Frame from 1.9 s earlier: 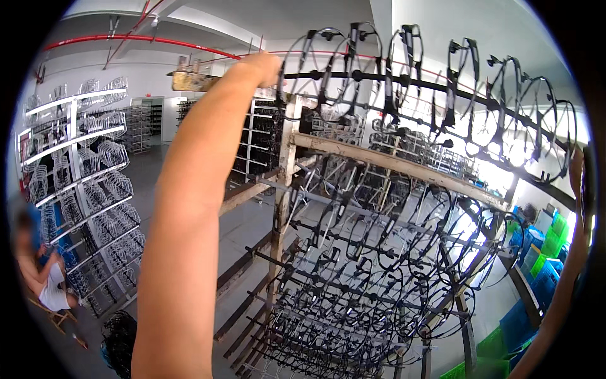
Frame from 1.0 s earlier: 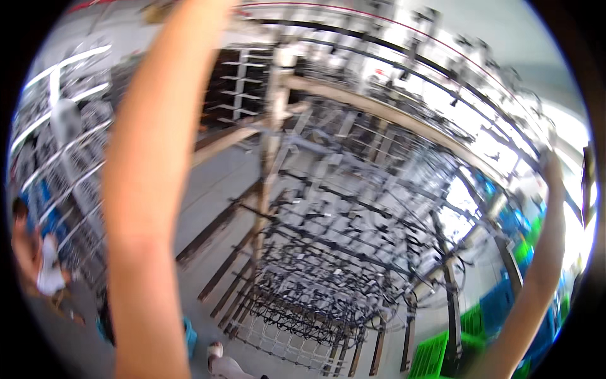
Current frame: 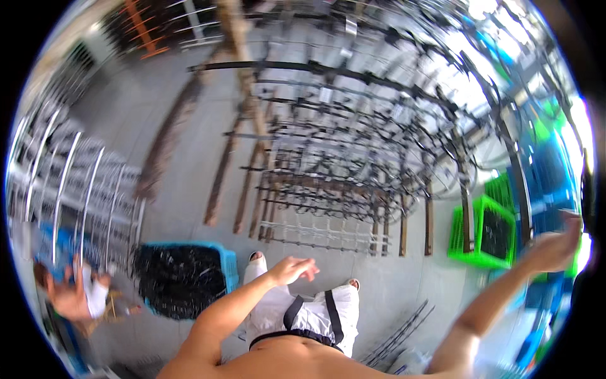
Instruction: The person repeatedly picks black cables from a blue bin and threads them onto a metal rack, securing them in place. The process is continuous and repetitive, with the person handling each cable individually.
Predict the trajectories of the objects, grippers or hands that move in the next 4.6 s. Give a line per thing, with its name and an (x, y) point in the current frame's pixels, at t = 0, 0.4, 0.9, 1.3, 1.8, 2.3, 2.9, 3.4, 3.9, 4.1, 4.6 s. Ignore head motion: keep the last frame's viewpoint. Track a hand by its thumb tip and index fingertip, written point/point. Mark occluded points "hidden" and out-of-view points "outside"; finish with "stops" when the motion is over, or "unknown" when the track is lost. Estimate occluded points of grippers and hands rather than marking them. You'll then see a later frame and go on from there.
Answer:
gray metal rod with wire hooks: (317, 246) (317, 246) (324, 247) (328, 257) (333, 257) (338, 255) (333, 256) (338, 248) (319, 241) (322, 240) (323, 234)
left hand: (304, 259)/(308, 275) (270, 236)/(271, 239) (258, 232)/(262, 236) (254, 236)/(257, 237) (252, 240)/(256, 240) (256, 241)/(260, 240) (263, 237)/(268, 236) (255, 238)/(257, 233) (263, 229)/(263, 228) (263, 229)/(263, 227) (267, 231)/(269, 235)
right hand: (520, 225)/(521, 214) (382, 253)/(377, 254) (375, 248)/(370, 250) (377, 263)/(375, 261) (383, 261)/(380, 259) (390, 257)/(388, 254) (392, 265)/(391, 261) (398, 251)/(395, 252) (397, 248)/(395, 255) (396, 251)/(396, 252) (398, 249)/(398, 249)

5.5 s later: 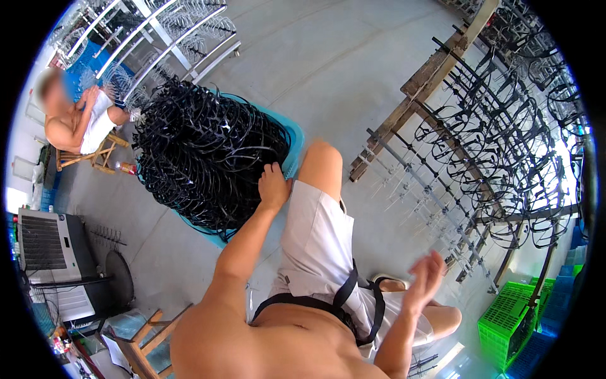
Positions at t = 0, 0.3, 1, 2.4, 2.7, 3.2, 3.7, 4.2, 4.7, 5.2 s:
black eyeglass frame: (275, 159) (289, 168) (415, 186) (402, 155) (399, 155) (402, 154) (400, 159) stops
black eyeglass frame: hidden hidden hidden (340, 168) (358, 155) (356, 157) (374, 201) (396, 260) (444, 174) (425, 177)
left hand: (285, 177)/(274, 167) (290, 193)/(285, 191) (254, 162)/(252, 139) (375, 195)/(374, 181) (373, 192)/(367, 186) (376, 185)/(374, 179) (369, 185)/(388, 184) (382, 265)/(393, 259) (401, 216)/(400, 205) (404, 215)/(407, 211)
right hand: (423, 263)/(433, 252) (322, 221)/(321, 201) (432, 190)/(414, 182) (401, 156)/(399, 157) (401, 158)/(399, 159) (403, 159)/(399, 156) (379, 232)/(369, 230) (386, 277)/(383, 238) (459, 167)/(453, 164) (432, 172)/(429, 171)

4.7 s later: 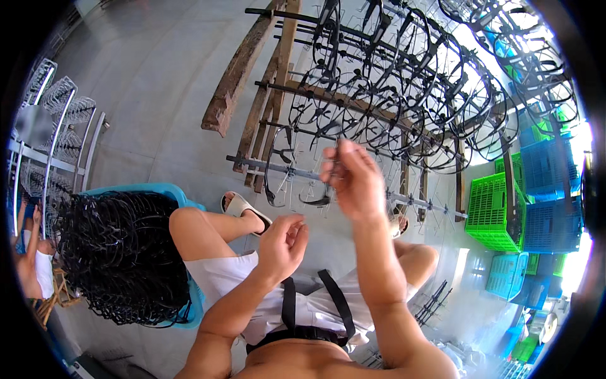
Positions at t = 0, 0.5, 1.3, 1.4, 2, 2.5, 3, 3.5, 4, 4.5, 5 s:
black eyeglass frame: (331, 166) (317, 170) (319, 177) (316, 179) (331, 178) (318, 192) stops
bunch of black eyeglass frames: hidden hidden hidden hidden hidden hidden (140, 247) (155, 259) (176, 260) (173, 230) (200, 229)
left hand: (309, 230)/(301, 220) (315, 220)/(316, 214) (318, 210)/(315, 201) (317, 212)/(317, 204) (332, 209)/(327, 204) (144, 239)/(115, 229) (132, 251)/(111, 238) (156, 269)/(142, 255) (152, 270)/(130, 259) (147, 250)/(124, 235) (186, 289)/(170, 272)
right hand: (348, 145)/(340, 144) (322, 161)/(319, 160) (325, 171)/(321, 169) (324, 168)/(321, 169) (340, 165)/(338, 160) (321, 204)/(338, 176) (140, 241)/(144, 239) (155, 240)/(155, 245) (168, 237)/(170, 241) (179, 214)/(177, 215) (229, 206)/(214, 215)

